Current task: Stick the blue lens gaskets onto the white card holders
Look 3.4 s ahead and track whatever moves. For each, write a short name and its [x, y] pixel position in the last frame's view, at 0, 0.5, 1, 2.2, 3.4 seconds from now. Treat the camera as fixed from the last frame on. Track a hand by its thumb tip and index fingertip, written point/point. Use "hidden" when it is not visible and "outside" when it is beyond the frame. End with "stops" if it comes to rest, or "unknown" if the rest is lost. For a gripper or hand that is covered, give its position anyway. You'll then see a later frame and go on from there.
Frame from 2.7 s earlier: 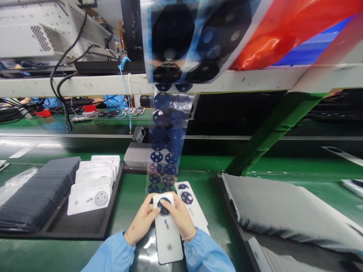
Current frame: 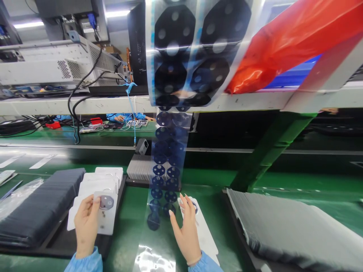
white card holder: [105, 213] [136, 239] [138, 245] [160, 235] [162, 238]
left hand: [101, 197]/[99, 196] [148, 212]/[150, 215] [153, 219]/[159, 219] [156, 215]/[155, 205] [158, 216]/[158, 207]
right hand: [175, 210]/[180, 195] [159, 225]/[159, 204] [167, 224]/[161, 223] [164, 216]/[167, 215] [165, 215]/[167, 215]

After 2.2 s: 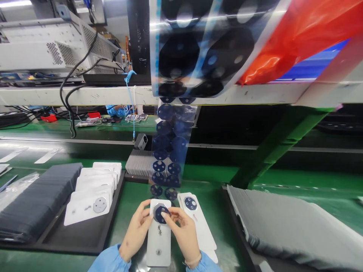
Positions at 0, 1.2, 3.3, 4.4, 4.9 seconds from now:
white card holder: [87, 208] [87, 208] hidden hidden [79, 213]

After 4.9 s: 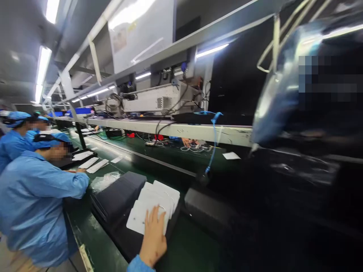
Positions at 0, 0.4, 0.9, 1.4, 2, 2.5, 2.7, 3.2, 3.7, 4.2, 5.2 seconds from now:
white card holder: [145, 219] [147, 221] [153, 219] [186, 252] outside outside outside outside outside outside outside
left hand: [163, 237]/[168, 215] [153, 236]/[157, 211] [158, 214]/[155, 212] [178, 230]/[172, 225] outside [208, 252]/[208, 244] [214, 262]/[215, 259] outside outside outside outside

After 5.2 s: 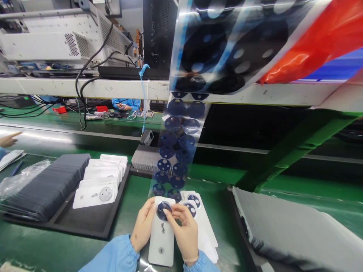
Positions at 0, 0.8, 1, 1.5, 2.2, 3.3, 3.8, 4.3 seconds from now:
white card holder: [162, 231] [166, 229] [165, 226] [165, 231] [163, 228] [190, 207] [198, 219] [201, 221]
white card holder: [94, 196] [94, 196] [94, 196] [94, 196] [94, 196] [94, 196] [92, 195] [104, 199]
blue lens gasket: [164, 211] [166, 210] [162, 206] [165, 211] [162, 208] [191, 196] [196, 206] [197, 206]
left hand: [158, 203]/[163, 199] [162, 207]/[163, 200] [159, 205]/[159, 198] [167, 216]/[161, 204] [159, 206]/[157, 202] [131, 193]/[138, 185] [106, 197]/[100, 183] [101, 183]/[99, 181]
right hand: [166, 210]/[171, 208] [168, 213]/[171, 206] [168, 211]/[178, 200] [168, 209]/[171, 210] [171, 212]/[171, 201] [181, 206]/[204, 194] [192, 208]/[206, 195] [187, 208]/[199, 195]

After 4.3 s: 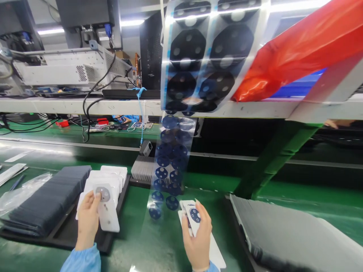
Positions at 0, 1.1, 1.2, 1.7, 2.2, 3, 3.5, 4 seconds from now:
white card holder: [200, 229] [204, 236] stops
white card holder: [106, 208] [141, 236] [142, 234] [156, 229] [165, 238] [164, 238] [164, 237] [163, 241]
blue lens gasket: [155, 212] [161, 223] [160, 222] [180, 218] [166, 219] stops
left hand: [103, 192]/[101, 191] [152, 213]/[156, 205] [150, 209]/[153, 201] [153, 210]/[152, 208] [160, 216]/[161, 210] stops
right hand: [185, 216]/[196, 202] [167, 224]/[166, 233] [166, 223]/[171, 230] [180, 216]/[182, 211] [170, 218]/[172, 221] [170, 220]/[171, 222] stops

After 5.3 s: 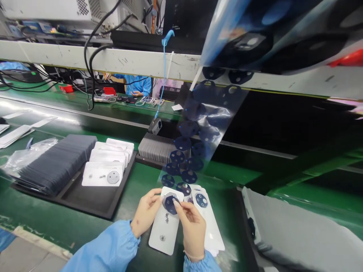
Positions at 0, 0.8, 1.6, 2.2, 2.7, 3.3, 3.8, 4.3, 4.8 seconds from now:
white card holder: [166, 221] [167, 222] [167, 221] [168, 221] [170, 221] [171, 221] [175, 219] [176, 223] [170, 222]
left hand: [167, 197]/[167, 193] [168, 198]/[168, 195] [169, 198]/[169, 194] [169, 198]/[169, 195] [171, 201]/[169, 196] [171, 203]/[170, 197] [173, 205]/[166, 199] [175, 211]/[165, 201] [169, 203]/[163, 194]
right hand: [175, 204]/[177, 205] [176, 204]/[177, 205] [176, 203]/[177, 204] [176, 203]/[177, 206] [177, 202]/[180, 208] [176, 202]/[180, 207] [176, 203]/[187, 197] [176, 201]/[177, 206] [179, 201]/[173, 195]

